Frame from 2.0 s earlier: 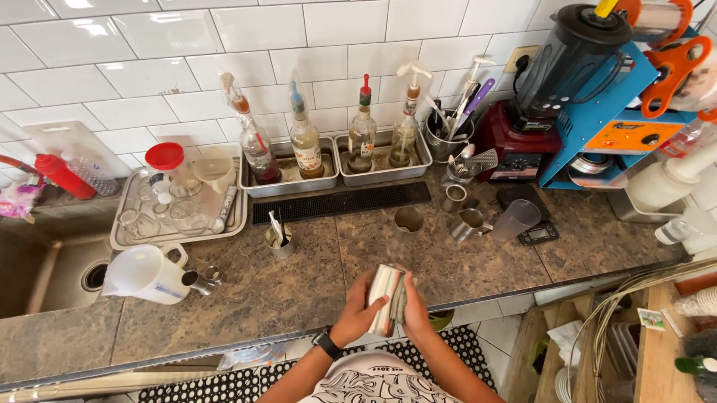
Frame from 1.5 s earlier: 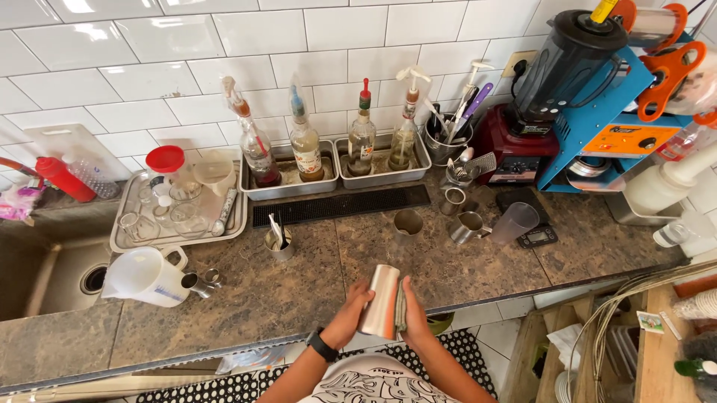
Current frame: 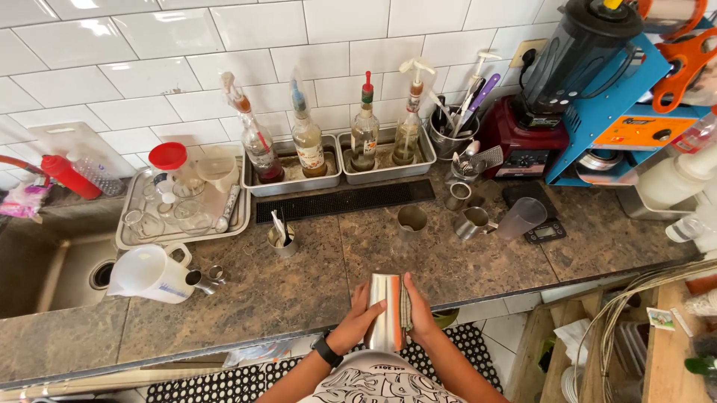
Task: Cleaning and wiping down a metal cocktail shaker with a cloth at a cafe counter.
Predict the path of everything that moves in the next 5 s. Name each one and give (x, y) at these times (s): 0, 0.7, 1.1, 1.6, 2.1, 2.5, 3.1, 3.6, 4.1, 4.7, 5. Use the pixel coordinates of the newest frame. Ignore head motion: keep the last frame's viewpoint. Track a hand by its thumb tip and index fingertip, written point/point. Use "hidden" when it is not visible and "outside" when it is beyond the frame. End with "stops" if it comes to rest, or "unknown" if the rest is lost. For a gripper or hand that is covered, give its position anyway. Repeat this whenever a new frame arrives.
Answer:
large steel shaker tin: (385, 312) (391, 306) (387, 288) (392, 280) (395, 283) (390, 264) (421, 283) (438, 289) (390, 247) (369, 213) (369, 212)
green striped cloth: (406, 307) (415, 314) (421, 309) (410, 303) (412, 293) (408, 306) (450, 287) (453, 299) (458, 277) (453, 282) (454, 283)
left hand: (384, 304)/(375, 279) (386, 299)/(381, 266) (382, 306)/(357, 252) (400, 309)/(381, 267) (399, 293)/(393, 277) (390, 272)/(383, 251) (437, 286)/(400, 262) (450, 302)/(430, 262) (406, 260)/(374, 226) (382, 224)/(353, 195) (381, 222)/(353, 195)
right hand: (410, 277)/(391, 290) (412, 284)/(394, 288) (438, 280)/(410, 270) (421, 284)/(404, 273) (422, 270)/(409, 252) (418, 277)/(390, 274) (449, 283)/(451, 269) (456, 266)/(451, 284) (460, 249)/(465, 268) (462, 275)/(452, 274) (435, 293)/(446, 266)

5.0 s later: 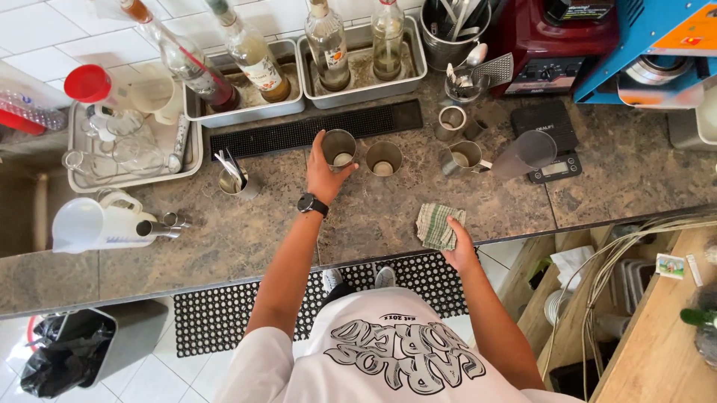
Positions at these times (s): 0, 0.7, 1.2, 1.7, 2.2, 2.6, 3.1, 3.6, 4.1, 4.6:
green striped cloth: (439, 226) (436, 228) (433, 229) (444, 248) (439, 278) (448, 274) (369, 270) (380, 256) (402, 259) (386, 261)
small steel shaker tin: (383, 160) (383, 160) (371, 147) (367, 140) stops
steel milk pitcher with handle: (460, 158) (460, 158) (460, 158) (460, 158) (460, 158) (431, 186) (341, 260) (348, 254) (371, 254) (359, 241)
left hand: (355, 161)/(320, 128) (394, 207)/(394, 190) (390, 194)/(379, 168) (394, 219)/(390, 193) (457, 188)/(446, 135) (439, 207)/(432, 171) (358, 264)/(341, 240) (359, 267)/(345, 236) (381, 271)/(369, 235) (373, 252)/(355, 225)
right hand: (416, 238)/(434, 206) (445, 217)/(437, 214) (442, 220)/(436, 215) (460, 245)/(451, 227) (472, 274)/(448, 257) (487, 285)/(466, 257) (370, 261)/(383, 246) (376, 260)/(374, 248) (399, 259)/(393, 249) (384, 251)/(382, 243)

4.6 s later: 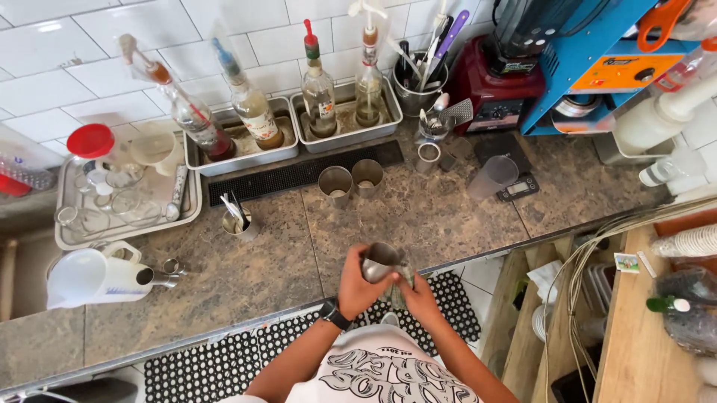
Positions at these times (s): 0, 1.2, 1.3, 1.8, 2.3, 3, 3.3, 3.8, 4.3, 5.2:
green striped cloth: (400, 285) (405, 265) (401, 270) (399, 264) (407, 264) (401, 263) (401, 268) (403, 268) (405, 276) (419, 278)
steel milk pitcher with handle: (380, 263) (384, 251) (379, 247) (367, 237) (379, 258) (376, 260) (375, 262) (365, 263) (379, 257) (408, 267)
left hand: (395, 270)/(373, 249) (401, 265)/(376, 237) (400, 257)/(371, 231) (383, 247)/(355, 222) (392, 273)/(375, 244) (387, 265)/(370, 246) (386, 271)/(367, 248) (373, 265)/(358, 245) (388, 262)/(370, 241) (402, 274)/(396, 244)
right hand: (398, 275)/(393, 269) (407, 252)/(387, 256) (402, 254)/(385, 270) (414, 253)/(399, 256) (407, 266)/(403, 252) (406, 274)/(399, 245) (404, 276)/(392, 253) (401, 267)/(395, 247) (416, 260)/(392, 251) (436, 259)/(406, 254)

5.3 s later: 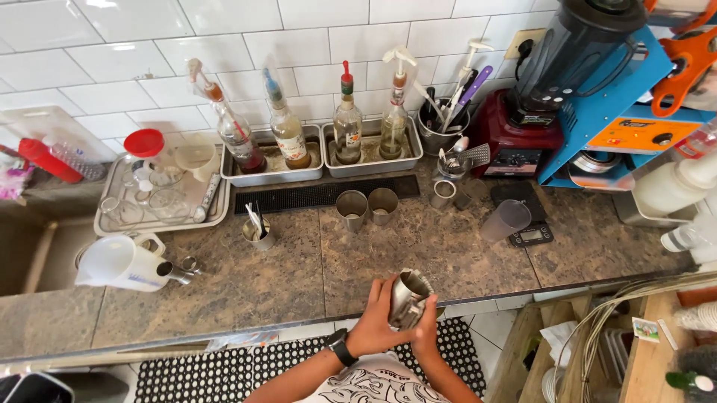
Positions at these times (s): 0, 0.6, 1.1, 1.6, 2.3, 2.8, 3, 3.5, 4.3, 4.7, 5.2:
green striped cloth: (423, 287) (429, 324) (417, 307) (361, 316) (336, 299) (344, 311) (357, 302) (369, 305) (357, 299) (359, 291) (384, 297)
steel milk pitcher with handle: (408, 300) (415, 313) (403, 299) (350, 294) (315, 302) (326, 291) (336, 286) (355, 287) (339, 271) (342, 269) (361, 288)
left hand: (419, 332)/(398, 273) (406, 296)/(406, 280) (413, 303)/(398, 280) (355, 302)/(341, 281) (322, 319)/(307, 277) (335, 305)/(322, 266) (347, 297)/(333, 259) (369, 302)/(355, 261) (352, 279)/(340, 247) (355, 277)/(347, 248) (372, 315)/(363, 265)
right hand: (433, 305)/(416, 288) (440, 304)/(417, 303) (424, 303)/(412, 298) (380, 296)/(361, 297) (345, 295)/(331, 296) (354, 292)/(338, 291) (364, 294)/(348, 291) (380, 290)/(364, 278) (358, 287)/(358, 268) (360, 287)/(362, 259) (390, 278)/(371, 273)

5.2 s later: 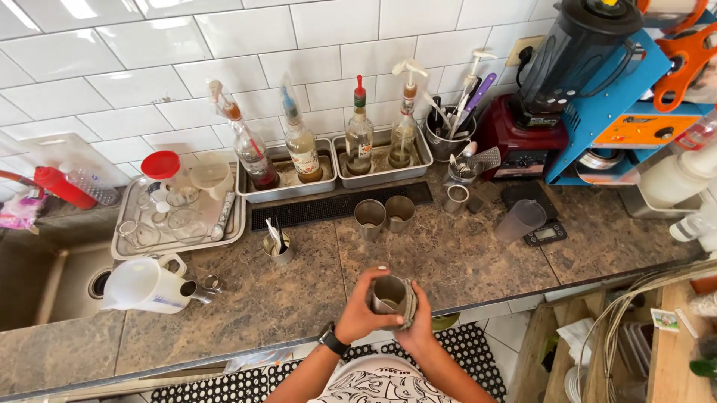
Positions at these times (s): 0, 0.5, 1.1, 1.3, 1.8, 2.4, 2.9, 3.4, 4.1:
green striped cloth: (409, 303) (395, 306) (394, 311) (394, 308) (398, 304) (406, 291) (402, 288) (401, 288) (386, 304)
steel milk pitcher with handle: (388, 296) (373, 292) (375, 298) (376, 297) (374, 292) (381, 283) (380, 291) (381, 292) (369, 273)
left hand: (402, 321)/(389, 272) (390, 308)/(372, 276) (387, 317)/(376, 288) (388, 314)/(377, 291) (388, 305)/(375, 284) (389, 295)/(369, 260) (376, 286)/(380, 283) (381, 301)/(358, 271) (373, 282)/(355, 274)
right hand: (414, 284)/(395, 280) (403, 287)/(384, 285) (395, 299)/(386, 277) (393, 293)/(384, 276) (397, 295)/(385, 284) (414, 279)/(399, 269) (395, 297)/(401, 265) (393, 295)/(401, 266) (386, 297)/(392, 279)

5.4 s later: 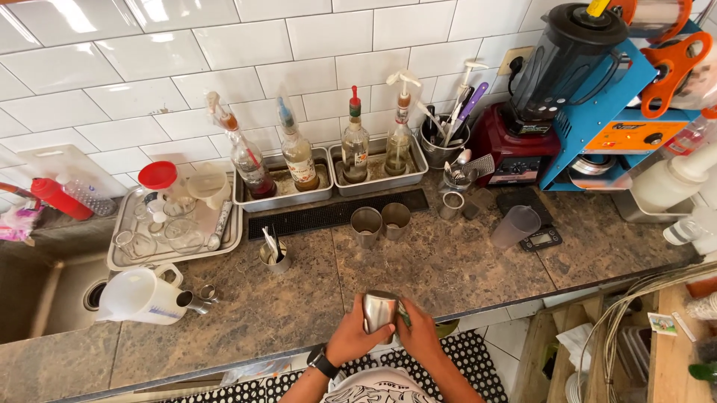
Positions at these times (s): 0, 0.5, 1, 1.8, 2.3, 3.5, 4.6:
green striped cloth: (402, 318) (404, 319) (405, 322) (405, 327) (410, 329) (404, 357) (406, 336)
steel milk pitcher with handle: (380, 312) (378, 315) (388, 317) (383, 330) (384, 323) (393, 333) (378, 327)
left hand: (389, 329)/(370, 300) (386, 333)/(372, 301) (396, 342)/(379, 297) (390, 359)/(380, 307) (398, 352)/(382, 305) (397, 358)/(389, 313) (386, 339)/(376, 302)
right hand: (401, 321)/(398, 298) (400, 322)/(399, 311) (397, 324)/(393, 299) (397, 336)/(395, 316) (406, 326)/(408, 306) (407, 326)/(400, 317) (406, 313)/(404, 302)

